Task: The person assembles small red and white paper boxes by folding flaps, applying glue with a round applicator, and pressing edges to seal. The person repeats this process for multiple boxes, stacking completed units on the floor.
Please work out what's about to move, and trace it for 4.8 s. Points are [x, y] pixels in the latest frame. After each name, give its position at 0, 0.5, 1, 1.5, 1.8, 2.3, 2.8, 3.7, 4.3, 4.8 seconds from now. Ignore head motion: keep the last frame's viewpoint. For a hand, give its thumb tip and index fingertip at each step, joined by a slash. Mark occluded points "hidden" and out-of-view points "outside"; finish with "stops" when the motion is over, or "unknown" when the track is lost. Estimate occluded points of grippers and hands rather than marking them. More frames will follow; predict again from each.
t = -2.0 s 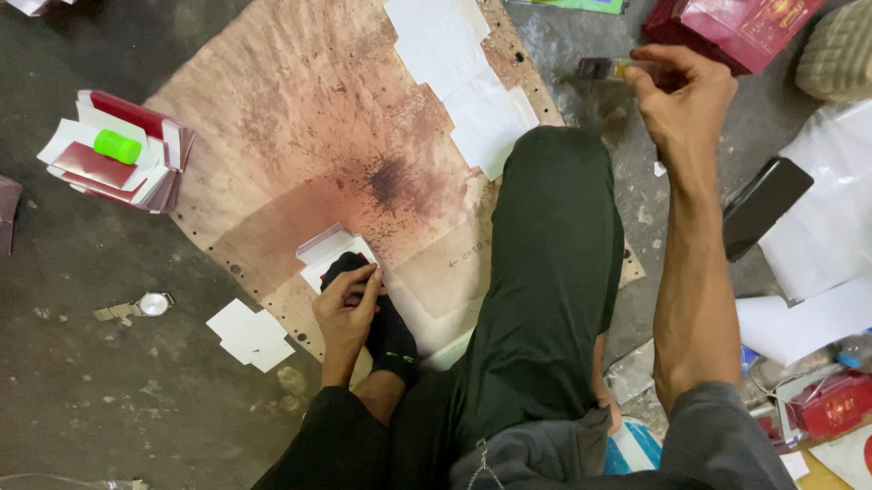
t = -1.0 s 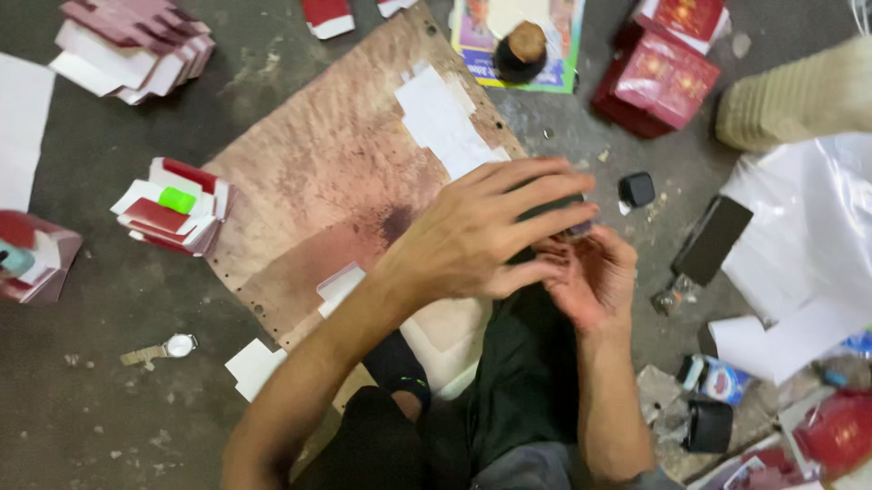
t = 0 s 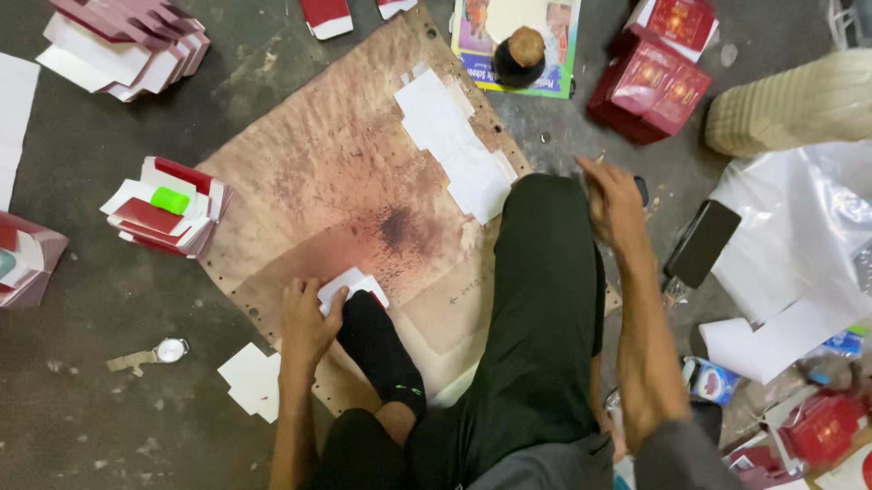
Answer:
small bottle with dark cap: [650, 313] [653, 333] [655, 354] hidden hidden hidden hidden hidden hidden hidden
stack of red and white box blanks: [352, 287] [347, 300] [349, 277] [389, 295] [383, 292] [386, 290] [381, 265] [394, 278] [420, 268] [426, 244]
left hand: [342, 292]/[327, 282] [332, 302]/[319, 297] [323, 268]/[308, 254] [377, 300]/[361, 269] [367, 305]/[358, 277] [365, 289]/[344, 269] [362, 281]/[356, 266] [393, 276]/[387, 276] [410, 270]/[398, 255] [416, 242]/[406, 226]
right hand: [592, 186]/[582, 163] [570, 153]/[581, 152] [516, 188]/[521, 191] [385, 293]/[412, 243] [377, 303]/[394, 255] [370, 289]/[372, 265] [374, 291]/[384, 267] [408, 255]/[414, 245] [428, 252]/[440, 243] [430, 232]/[449, 211]

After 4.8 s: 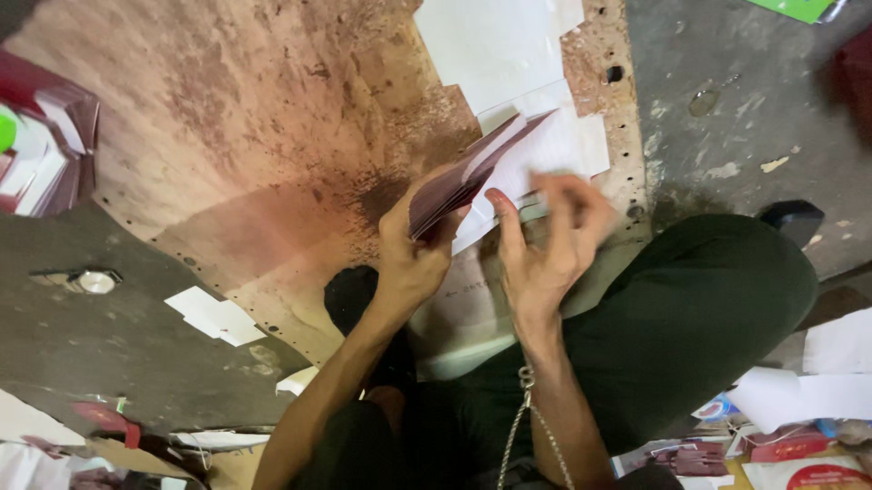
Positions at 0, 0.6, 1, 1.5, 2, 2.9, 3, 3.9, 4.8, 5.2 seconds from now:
stack of red and white box blanks: [484, 177] [486, 172] [489, 172] [476, 178] [486, 203] [498, 185] [498, 195] [506, 153] [501, 187] [505, 179]
round black tool with wooden handle: outside outside outside outside outside outside [714, 122] [497, 237] [816, 78] [652, 201]
left hand: [464, 207]/[457, 173] [454, 250]/[477, 211] [447, 251]/[474, 220] [454, 254]/[475, 203] [454, 254]/[481, 200] [474, 241]/[475, 207] [470, 236]/[459, 179] [477, 236]/[445, 156] [442, 238]/[499, 196] [477, 234]/[440, 148]
right hand: [493, 197]/[537, 177] [492, 192]/[561, 145] [487, 193]/[537, 135] [517, 198]/[560, 160] [678, 120]/[799, 71] [786, 4]/outside [676, 124]/[732, 72] [488, 234]/[517, 190] [792, 61]/[826, 74] [616, 173]/[657, 147]

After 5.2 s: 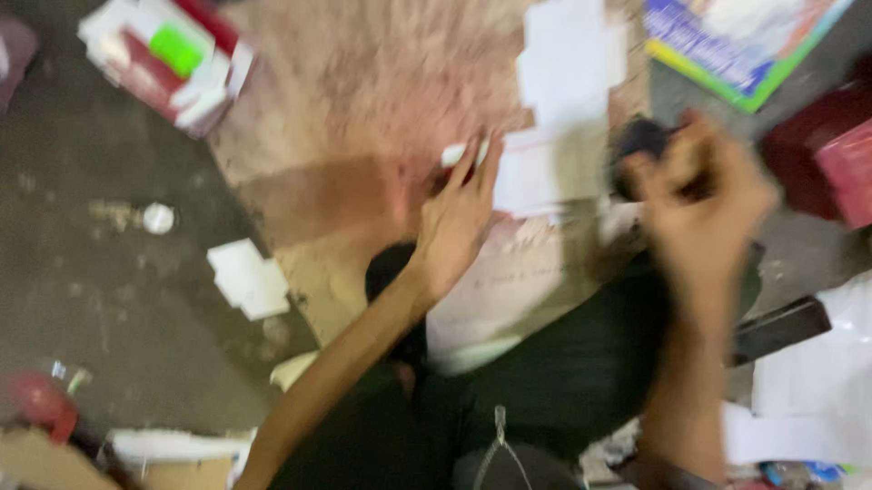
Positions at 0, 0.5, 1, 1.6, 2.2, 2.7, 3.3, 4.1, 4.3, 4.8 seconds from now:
stack of red and white box blanks: [531, 169] [532, 158] [507, 176] [516, 150] [507, 164] [527, 169] [519, 167] [531, 160] [531, 160] [544, 186]
round black tool with wooden handle: [658, 157] [527, 203] [539, 142] [592, 137] [568, 126] [600, 178] [573, 194] [551, 205] [681, 116] [736, 64]
left hand: [502, 216]/[485, 138] [490, 204]/[485, 130] [493, 220]/[482, 155] [487, 213]/[526, 184] [488, 208]/[530, 174] [483, 205]/[527, 173] [486, 201]/[521, 172] [500, 200]/[488, 129] [504, 204]/[496, 165] [499, 190]/[526, 131]
right hand: [627, 150]/[656, 131] [513, 204]/[540, 168] [530, 178]/[561, 143] [588, 181]/[607, 134] [561, 161]/[591, 126] [592, 166]/[609, 131] [563, 194]/[607, 162] [534, 193]/[587, 171] [660, 128]/[705, 130] [595, 213]/[582, 156]

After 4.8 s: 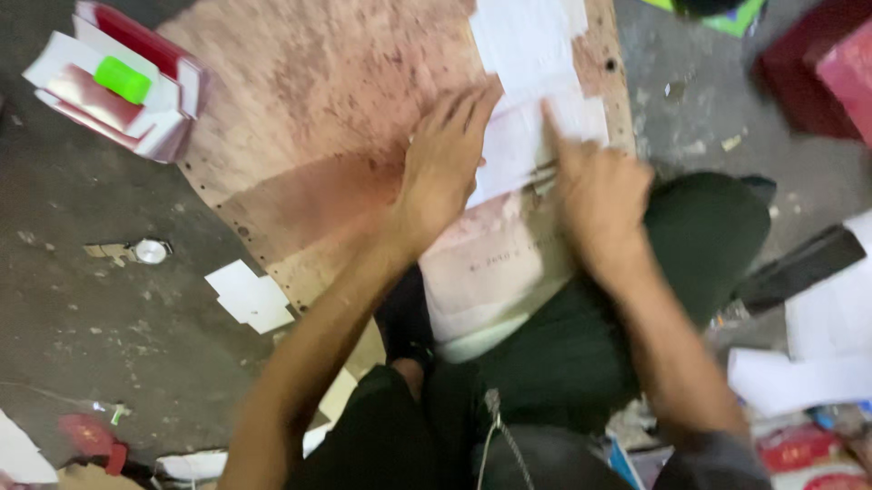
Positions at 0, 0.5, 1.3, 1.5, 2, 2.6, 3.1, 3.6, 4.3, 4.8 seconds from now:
stack of red and white box blanks: [518, 147] [530, 129] [536, 124] [534, 122] [530, 144] [420, 204] [398, 233] [412, 235] [392, 210] [395, 222]
left hand: [473, 159]/[487, 90] [467, 150]/[490, 105] [482, 135]/[509, 37] [487, 131]/[500, 30] [507, 152]/[501, 56] [409, 232]/[400, 203] [373, 263]/[369, 236] [396, 271]/[375, 245] [379, 246]/[377, 225] [371, 228]/[361, 198]
right hand: [576, 167]/[552, 109] [536, 196]/[587, 149] [525, 174]/[589, 119] [520, 190]/[537, 185] [534, 173]/[575, 148] [436, 218]/[456, 224] [405, 263]/[428, 223] [427, 251]/[429, 230] [437, 222]/[436, 219] [415, 224]/[416, 211]

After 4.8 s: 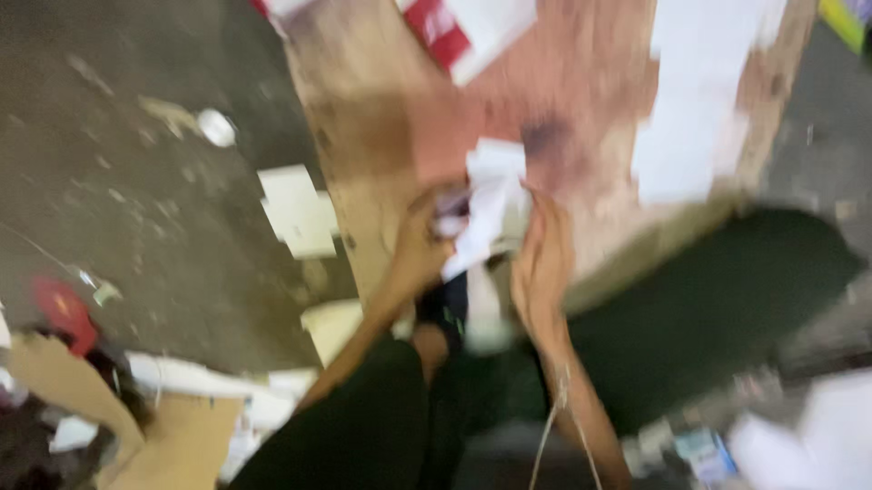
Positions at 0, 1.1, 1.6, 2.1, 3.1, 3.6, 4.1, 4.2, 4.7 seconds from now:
stack of red and white box blanks: [482, 220] [486, 225] [482, 232] [482, 248] [478, 214] [471, 201] [470, 198] [474, 222] [478, 238]
left hand: [459, 218]/[458, 184] [456, 240]/[451, 225] [454, 235]/[446, 230] [457, 240]/[442, 214] [454, 216]/[452, 185] [448, 228]/[450, 206] [457, 235]/[456, 220] [452, 227]/[454, 206] [466, 227]/[456, 203]
right hand: [503, 230]/[505, 217] [524, 261]/[516, 237] [524, 247]/[514, 232] [527, 252]/[531, 229] [514, 237]/[510, 216] [506, 244]/[509, 225] [506, 254]/[509, 239] [515, 238]/[515, 219] [520, 242]/[521, 217]

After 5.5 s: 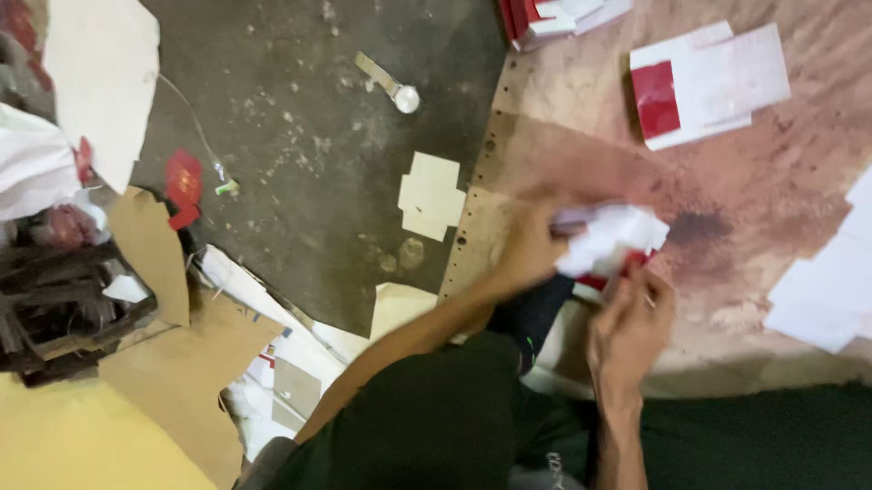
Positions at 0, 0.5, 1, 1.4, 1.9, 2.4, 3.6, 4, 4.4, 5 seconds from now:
stack of red and white box blanks: [609, 242] [613, 232] [585, 211] [580, 236] [583, 239] [581, 224] [585, 195] [588, 237] [568, 182] [571, 230]
left hand: [582, 232]/[572, 195] [582, 229]/[572, 192] [576, 212]/[562, 179] [585, 224]/[571, 196] [586, 223]/[574, 197] [559, 211]/[549, 194] [573, 212]/[561, 193] [570, 217]/[554, 193] [566, 211]/[558, 198] [556, 223]/[542, 215]
right hand: [624, 271]/[638, 251] [623, 263]/[642, 240] [619, 256]/[627, 236] [614, 257]/[625, 236] [611, 259]/[626, 235] [608, 268]/[627, 252] [603, 273]/[619, 253] [622, 250]/[645, 227] [591, 271]/[610, 255] [620, 244]/[633, 242]

